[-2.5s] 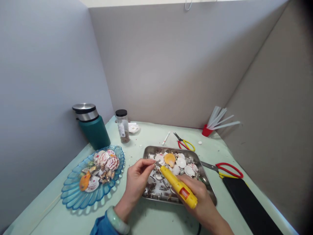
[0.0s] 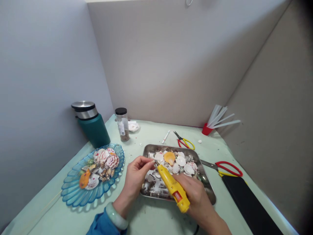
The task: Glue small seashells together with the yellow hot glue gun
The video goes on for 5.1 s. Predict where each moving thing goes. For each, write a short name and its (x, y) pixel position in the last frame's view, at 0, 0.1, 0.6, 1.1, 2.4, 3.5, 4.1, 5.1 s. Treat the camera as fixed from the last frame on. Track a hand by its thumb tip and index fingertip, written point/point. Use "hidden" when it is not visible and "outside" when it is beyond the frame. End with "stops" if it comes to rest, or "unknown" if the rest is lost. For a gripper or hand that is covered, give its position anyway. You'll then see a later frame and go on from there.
yellow hot glue gun: (173, 187) (173, 187) (174, 186) (173, 186) (173, 187) (175, 186) (185, 180) (180, 179)
right hand: (173, 188)/(170, 181) (173, 188)/(170, 180) (174, 187)/(171, 180) (173, 187)/(170, 179) (172, 187)/(170, 180) (177, 186)/(172, 180) (191, 185)/(192, 175) (165, 164)/(161, 158)

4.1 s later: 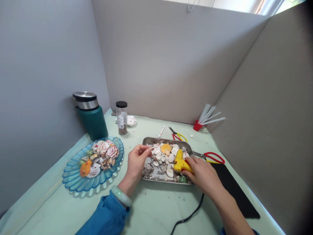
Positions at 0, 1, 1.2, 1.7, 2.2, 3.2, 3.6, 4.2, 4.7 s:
yellow hot glue gun: (181, 164) (180, 158) stops
small thin white shell piece: (152, 148) (153, 149) (154, 150) (157, 151) (157, 151) (158, 153) stops
small round white seashell: hidden (164, 149) (165, 149) (169, 149) (162, 153) (162, 152) (160, 155) stops
left hand: (152, 148)/(151, 149) (153, 149)/(152, 151) (154, 150)/(153, 151) (155, 151)/(155, 153) (155, 153)/(156, 153) (157, 155)/(161, 154) (156, 154)/(158, 157) stops
right hand: (185, 169)/(185, 162) (165, 151)/(160, 147) (168, 150)/(164, 151) (171, 148)/(170, 151) (165, 151)/(164, 155) (165, 152)/(163, 154) (162, 155)/(159, 154) (160, 156)/(158, 155) (160, 158)/(159, 155)

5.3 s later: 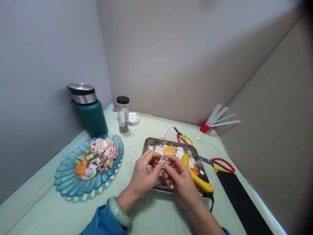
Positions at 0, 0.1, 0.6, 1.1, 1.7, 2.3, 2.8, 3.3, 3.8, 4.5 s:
right hand: (165, 165)/(165, 157) (165, 164)/(164, 157) (164, 165)/(162, 156) (166, 164)/(166, 163) (165, 164)/(166, 164) (169, 162)/(168, 163) (168, 163)/(168, 163) (167, 164)/(167, 165) (168, 163)/(168, 161) (166, 164)/(166, 162)

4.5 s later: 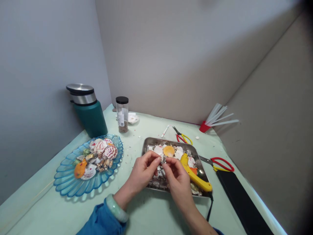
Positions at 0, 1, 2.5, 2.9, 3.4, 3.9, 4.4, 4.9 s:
left hand: (161, 159)/(161, 161) (164, 164)/(165, 157) stops

